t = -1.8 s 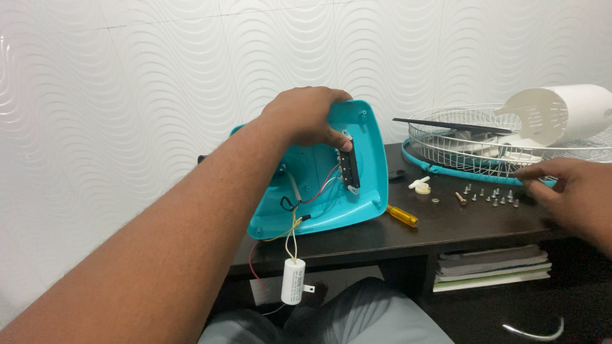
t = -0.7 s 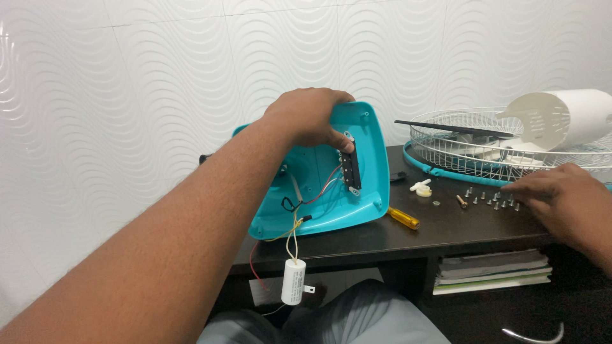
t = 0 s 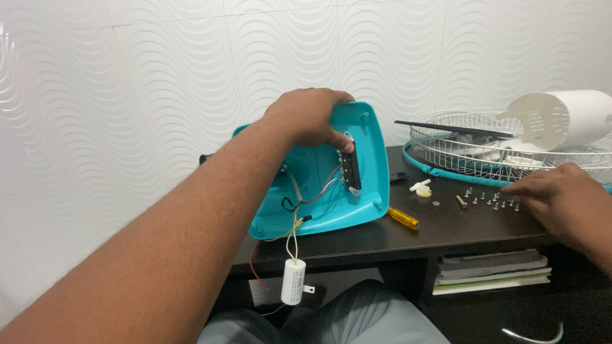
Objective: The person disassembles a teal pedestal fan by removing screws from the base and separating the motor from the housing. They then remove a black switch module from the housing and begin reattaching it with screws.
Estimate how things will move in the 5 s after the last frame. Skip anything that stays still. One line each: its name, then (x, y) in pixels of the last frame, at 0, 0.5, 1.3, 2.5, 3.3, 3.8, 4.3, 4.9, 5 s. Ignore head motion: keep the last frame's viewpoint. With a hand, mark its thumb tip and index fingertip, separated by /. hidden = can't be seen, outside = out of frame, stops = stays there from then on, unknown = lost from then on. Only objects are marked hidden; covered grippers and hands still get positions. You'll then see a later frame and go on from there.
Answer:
right hand: (515, 203)/(508, 194) (533, 198)/(521, 191) (548, 176)/(541, 187) (505, 210)/(508, 205) (506, 210)/(510, 204) (505, 211)/(507, 204) (506, 209)/(510, 206) stops

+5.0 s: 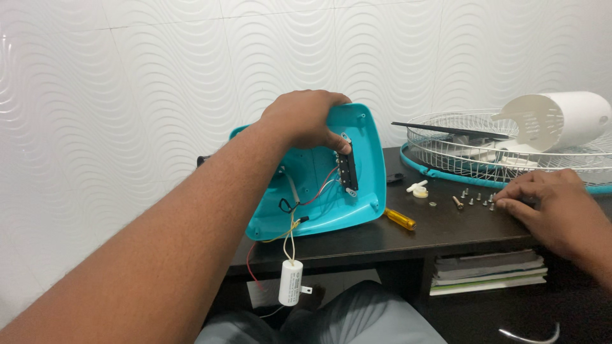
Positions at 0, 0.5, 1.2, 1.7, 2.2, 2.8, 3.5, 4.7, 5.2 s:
small silver screw: hidden (541, 171) (541, 172) hidden hidden (372, 200) hidden (353, 190) (353, 191)
right hand: (502, 206)/(506, 205) (548, 171)/(541, 173) (549, 172)/(550, 175) (544, 178)/(551, 177) (559, 169)/(563, 169) (376, 205)/(378, 200) (356, 169)/(355, 164) (360, 197)/(358, 192) (360, 196)/(362, 192)

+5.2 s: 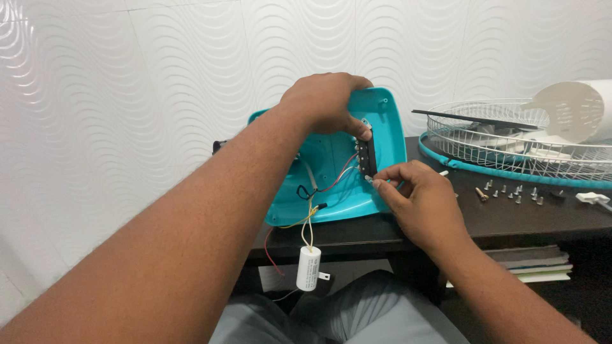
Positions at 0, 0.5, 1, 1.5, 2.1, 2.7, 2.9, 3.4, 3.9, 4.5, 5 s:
small silver screw: (369, 179) (370, 177) (367, 179) (366, 177) (367, 177) (368, 177) (368, 177) (368, 177) (368, 176) (368, 176) (359, 209)

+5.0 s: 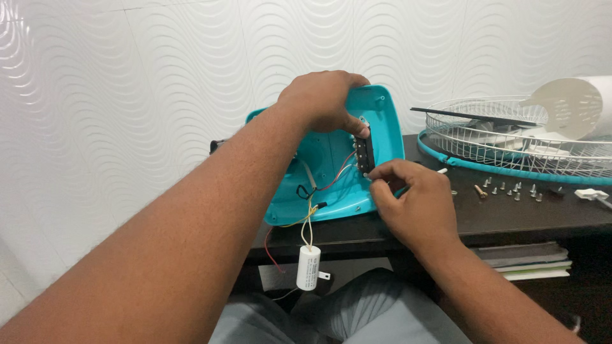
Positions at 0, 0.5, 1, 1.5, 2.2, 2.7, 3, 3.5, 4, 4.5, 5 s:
small silver screw: (358, 208) hidden hidden hidden (358, 195) (363, 192) (371, 179) (370, 178) (369, 176) stops
right hand: (377, 181)/(372, 176) (360, 207)/(360, 206) (363, 215)/(362, 209) (363, 213)/(362, 209) (363, 200)/(359, 192) (366, 199)/(367, 190) (378, 189)/(379, 180) (377, 186)/(379, 180) (377, 184)/(380, 179) (369, 183)/(382, 186) (370, 182)/(379, 181)

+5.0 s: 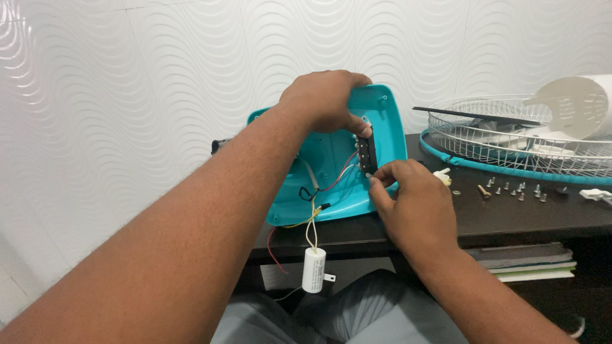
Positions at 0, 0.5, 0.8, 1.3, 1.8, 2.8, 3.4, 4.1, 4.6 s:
yellow-handled screwdriver: hidden hidden (420, 204) (442, 185) (424, 188) (413, 178) (408, 179) (393, 176) (400, 179)
right hand: (372, 183)/(381, 182) (379, 179)/(387, 180) (402, 201)/(416, 189) (428, 190)/(442, 180) (408, 197)/(414, 176) (394, 183)/(409, 174) (403, 189)/(424, 181) (391, 180)/(401, 171) (394, 188)/(406, 179)

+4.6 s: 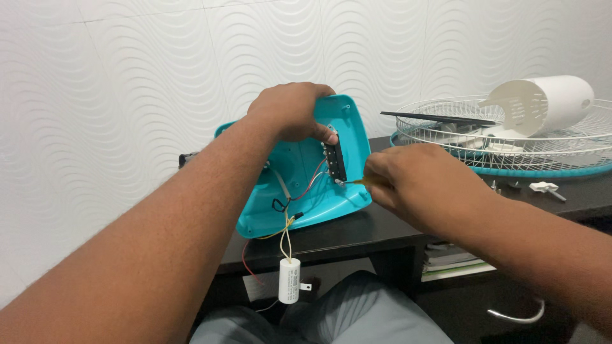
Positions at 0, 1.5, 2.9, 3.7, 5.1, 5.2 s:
yellow-handled screwdriver: (370, 181) (361, 183) (369, 185) (364, 183) (355, 183) (351, 184)
left hand: (334, 146)/(329, 94) (334, 148)/(328, 96) (333, 148)/(323, 98) (331, 148)/(312, 109) stops
right hand: (364, 190)/(376, 180) (364, 184)/(389, 195) (365, 194)/(372, 175) (372, 192)/(375, 185) (363, 186)/(365, 186) (360, 190)/(365, 191)

